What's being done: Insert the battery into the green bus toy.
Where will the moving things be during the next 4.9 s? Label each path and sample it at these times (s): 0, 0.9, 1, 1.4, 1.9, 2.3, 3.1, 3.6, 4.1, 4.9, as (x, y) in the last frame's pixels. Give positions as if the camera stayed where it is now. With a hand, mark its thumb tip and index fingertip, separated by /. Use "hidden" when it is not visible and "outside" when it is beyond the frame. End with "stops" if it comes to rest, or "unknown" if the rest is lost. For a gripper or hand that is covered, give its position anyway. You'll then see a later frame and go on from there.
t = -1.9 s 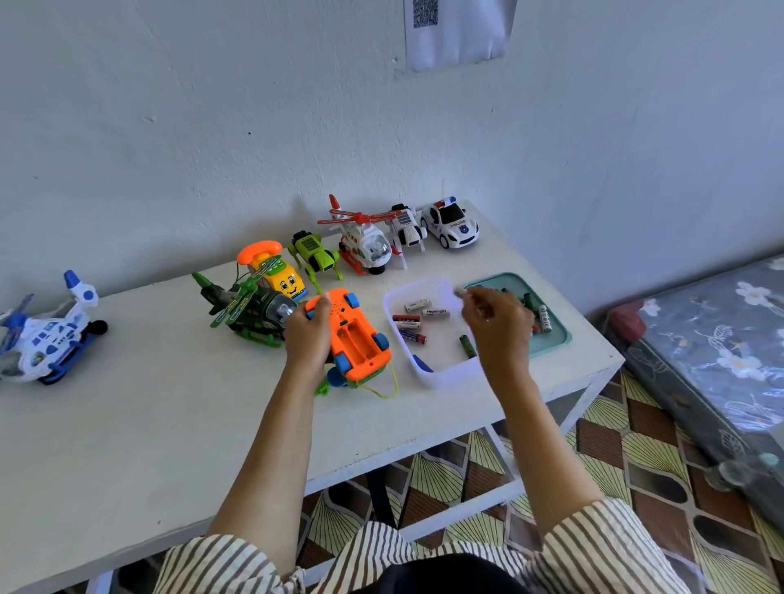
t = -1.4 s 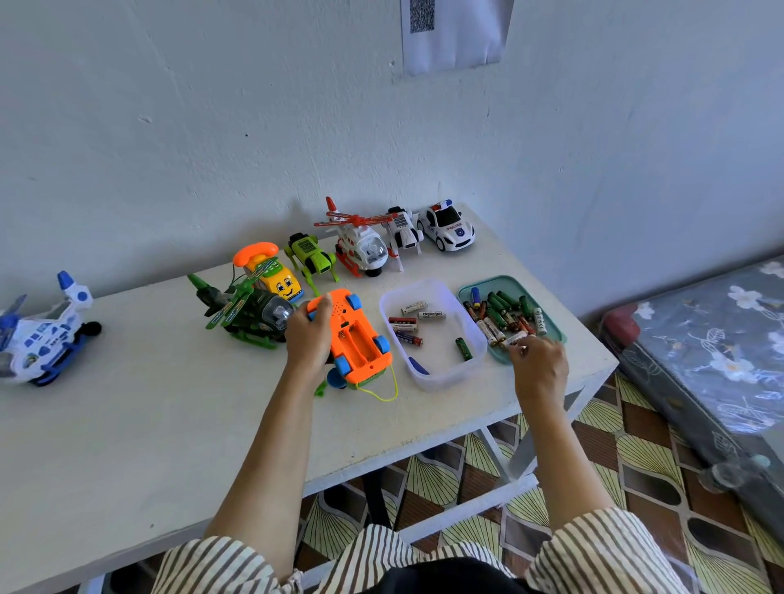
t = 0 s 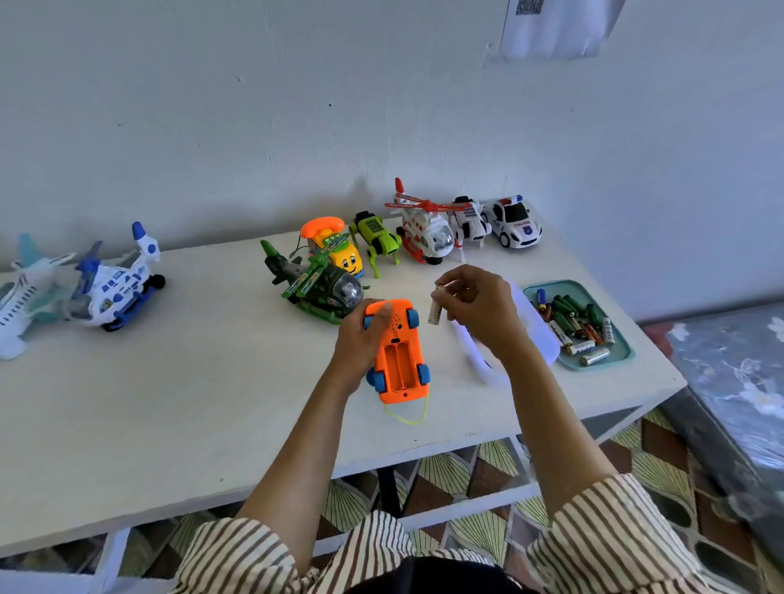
green and orange toy bus: (396, 352) (421, 342) (421, 343) (424, 344) (428, 347) (429, 342) (425, 339) (421, 338) (392, 335) (284, 373)
white AA battery: (436, 309) (434, 340) (433, 343) (433, 355) (437, 360) (437, 355) (435, 349) (432, 348) (401, 350) (296, 387)
white AA battery: (476, 301) (476, 301) (476, 301) (477, 301) (477, 300) (477, 299) (424, 352) (421, 350) (390, 352) (287, 392)
left hand: (388, 301)/(393, 304) (409, 295)/(414, 307) (411, 295)/(415, 309) (413, 295)/(416, 306) (418, 299)/(419, 307) (423, 293)/(423, 306) (418, 291)/(418, 303) (411, 291)/(410, 298) (377, 286)/(381, 293) (261, 329)/(267, 330)
right hand: (436, 292)/(438, 287) (430, 337)/(433, 335) (428, 339)/(435, 337) (471, 291)/(470, 303) (488, 313)/(479, 309) (485, 285)/(477, 295) (420, 373)/(424, 316) (424, 364)/(430, 312) (420, 309)/(406, 305) (375, 367)/(373, 364)

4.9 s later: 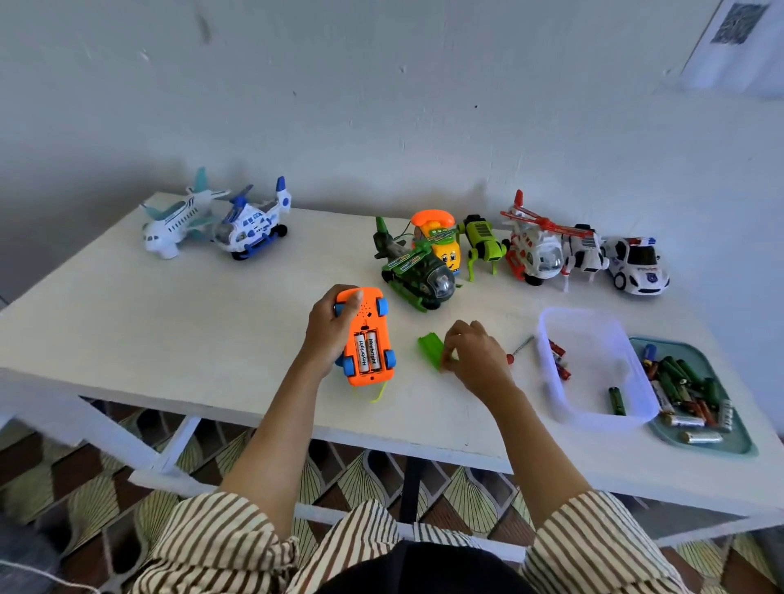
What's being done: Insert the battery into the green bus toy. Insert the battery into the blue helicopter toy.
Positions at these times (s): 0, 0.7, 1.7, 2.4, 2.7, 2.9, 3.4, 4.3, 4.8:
green and orange toy bus: (365, 336) (367, 337) (369, 339) (370, 341) (343, 277) (354, 280) (346, 281) stops
green battery cover: (432, 349) (398, 330) (371, 356) (374, 355) hidden hidden hidden hidden hidden
left hand: (359, 289)/(363, 292) (361, 292)/(364, 293) (364, 291)/(366, 289) (363, 326)/(363, 295) (343, 304)/(347, 256) (340, 305)/(366, 262) (345, 331)/(367, 298) (196, 313)/(200, 277) (255, 240)/(232, 223)
right hand: (446, 362)/(444, 358) (404, 316)/(399, 303) (368, 337)/(371, 317) (378, 316)/(376, 287) (430, 347)/(426, 333) (431, 353)/(423, 340) (430, 359)/(423, 341) (280, 325)/(264, 312) (271, 300)/(264, 291)

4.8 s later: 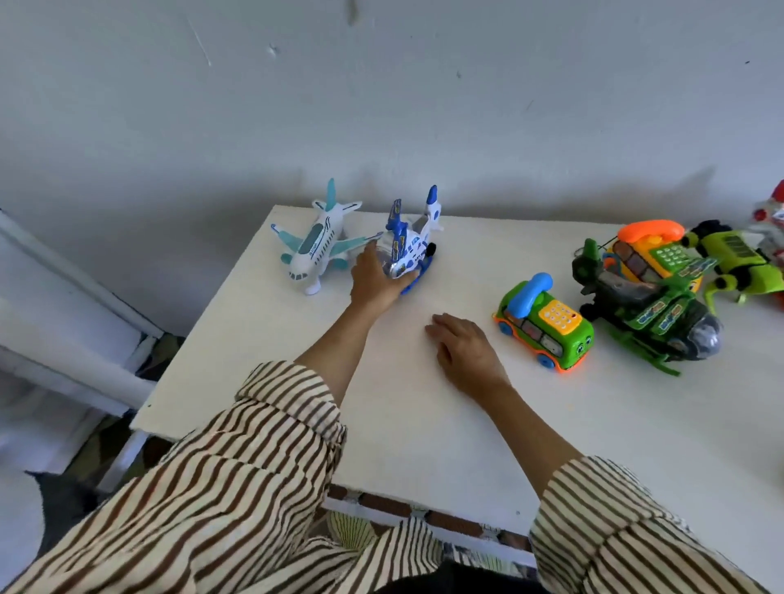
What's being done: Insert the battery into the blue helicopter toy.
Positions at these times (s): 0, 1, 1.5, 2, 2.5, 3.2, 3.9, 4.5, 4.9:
blue and white toy helicopter: (409, 246) (556, 341) outside outside outside outside (782, 447) (783, 448) outside
left hand: (418, 273)/(379, 248) (496, 351)/(541, 337) (662, 423)/(676, 439) outside outside outside outside/(773, 371) outside/(770, 371) outside/(783, 373)
right hand: (446, 348)/(431, 333) (565, 340)/(587, 257) outside outside outside/(765, 410) outside outside outside outside

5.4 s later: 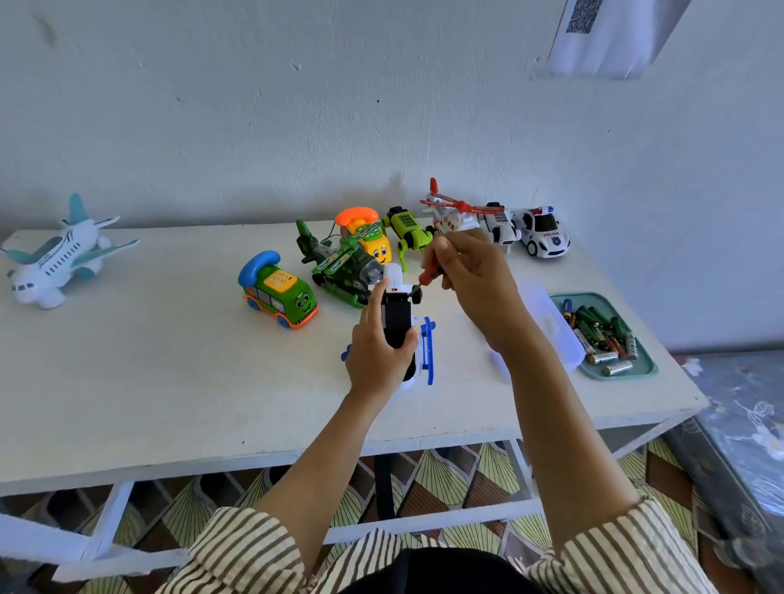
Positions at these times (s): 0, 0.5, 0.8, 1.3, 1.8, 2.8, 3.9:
red-handled screwdriver: (431, 272) (446, 270) (445, 277) (436, 267) (436, 261) (411, 259) (413, 261)
left hand: (413, 327)/(385, 280) (416, 325)/(385, 280) (412, 326)/(380, 284) (404, 322)/(369, 278) stops
right hand: (437, 239)/(422, 264) (459, 239)/(437, 263) (451, 262)/(451, 241) (442, 255)/(438, 242) (451, 255)/(431, 255) (430, 235)/(407, 254) (420, 251)/(412, 248)

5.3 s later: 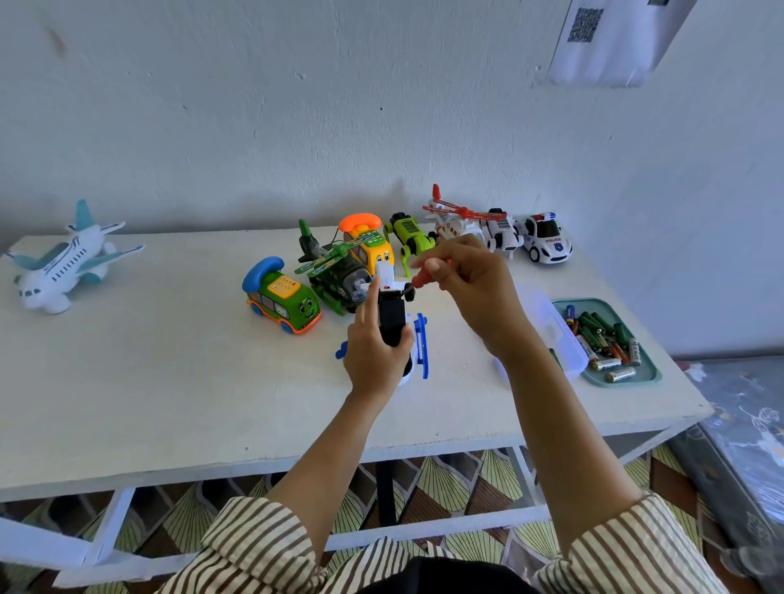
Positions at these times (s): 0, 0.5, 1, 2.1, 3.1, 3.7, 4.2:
right hand: (425, 261)/(414, 265) (421, 265)/(410, 256) (433, 262)/(421, 244) (438, 264)/(426, 272) (433, 264)/(433, 254) (455, 255)/(439, 255) (450, 253)/(432, 258)

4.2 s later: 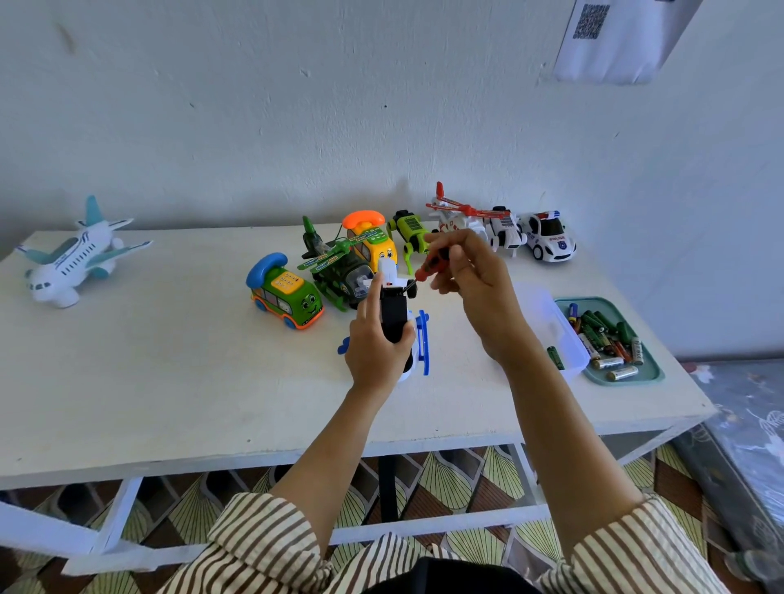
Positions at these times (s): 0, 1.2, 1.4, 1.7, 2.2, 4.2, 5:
blue and white toy helicopter: (393, 321) (392, 321) (391, 320) (393, 320) (392, 320) hidden (366, 332)
red-handled screwdriver: (431, 266) (430, 267) (427, 275) (433, 266) (435, 265) (435, 340) (435, 340)
right hand: (450, 249)/(432, 254) (449, 260)/(429, 248) (431, 256)/(419, 267) (453, 248)/(433, 252) (455, 251)/(438, 253) (360, 309)/(359, 309) (372, 311)/(376, 308)

